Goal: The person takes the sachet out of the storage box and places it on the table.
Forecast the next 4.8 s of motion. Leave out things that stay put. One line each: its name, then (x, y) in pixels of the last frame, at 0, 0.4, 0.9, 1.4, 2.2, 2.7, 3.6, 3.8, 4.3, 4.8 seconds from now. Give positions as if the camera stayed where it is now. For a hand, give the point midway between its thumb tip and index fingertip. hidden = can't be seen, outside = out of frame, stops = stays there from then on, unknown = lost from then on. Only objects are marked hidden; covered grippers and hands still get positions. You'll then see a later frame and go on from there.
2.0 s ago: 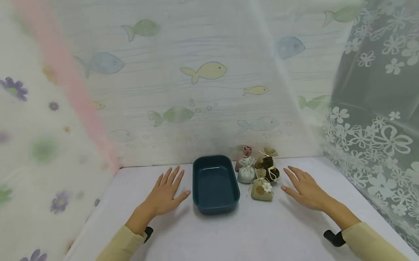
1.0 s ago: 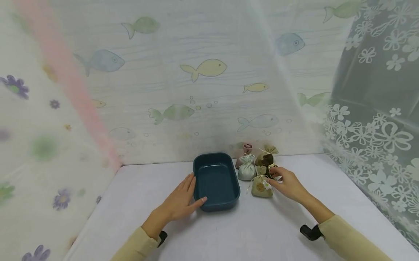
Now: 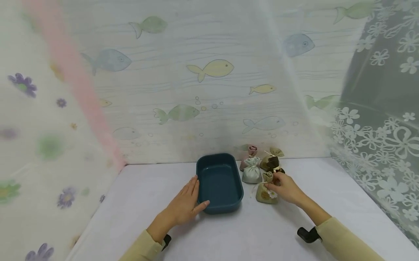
beige burlap sachet with white flower: (266, 192) (266, 193) (266, 190) (256, 175) (225, 167) (217, 167) (220, 169) stops
right hand: (265, 185) (265, 185) (265, 182) (256, 170) (224, 158) (216, 159) (228, 166) (233, 171) (251, 179) (272, 177)

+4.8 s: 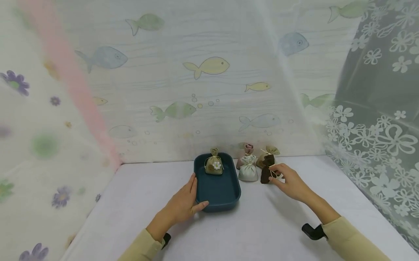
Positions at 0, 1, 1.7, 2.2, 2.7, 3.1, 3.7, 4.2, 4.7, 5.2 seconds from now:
dark brown sachet: (269, 172) (270, 172) (270, 172) (260, 171) (240, 171) (223, 169) (210, 171) (205, 174) stops
right hand: (267, 174) (271, 165) (272, 167) (263, 164) (242, 164) (226, 162) (211, 165) (208, 168) (219, 172) (234, 177)

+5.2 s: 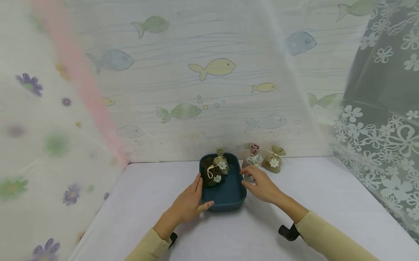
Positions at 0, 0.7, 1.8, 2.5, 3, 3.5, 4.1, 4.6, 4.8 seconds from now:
pale silver-green satin sachet: (253, 165) (253, 165) (253, 172) (253, 172) (254, 174) (252, 171) (246, 165) (230, 171) (229, 174)
right hand: (239, 177) (255, 178) (256, 167) (252, 166) (254, 170) (254, 165) (246, 159) (229, 164) (229, 169)

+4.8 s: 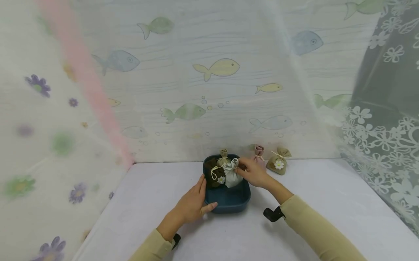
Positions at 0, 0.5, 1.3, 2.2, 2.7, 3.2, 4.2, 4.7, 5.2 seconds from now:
pink satin sachet: (259, 159) (259, 159) (259, 159) (259, 159) (255, 162) (256, 163) (256, 171) (232, 186) (216, 190)
right hand: (233, 170) (233, 172) (252, 173) (262, 160) (256, 158) (257, 159) (256, 165) (232, 180) (216, 186)

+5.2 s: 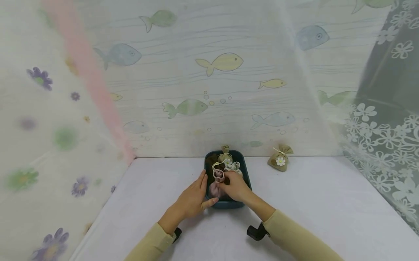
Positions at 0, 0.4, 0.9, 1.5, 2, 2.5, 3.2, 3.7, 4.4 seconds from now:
tan burlap sachet with white flower: (279, 160) (279, 160) (279, 160) (279, 160) (279, 160) (278, 157) (273, 153) (267, 154) (242, 170)
right hand: (217, 182) (225, 181) (256, 177) (283, 165) (290, 158) (282, 154) (279, 152) (270, 152) (242, 165)

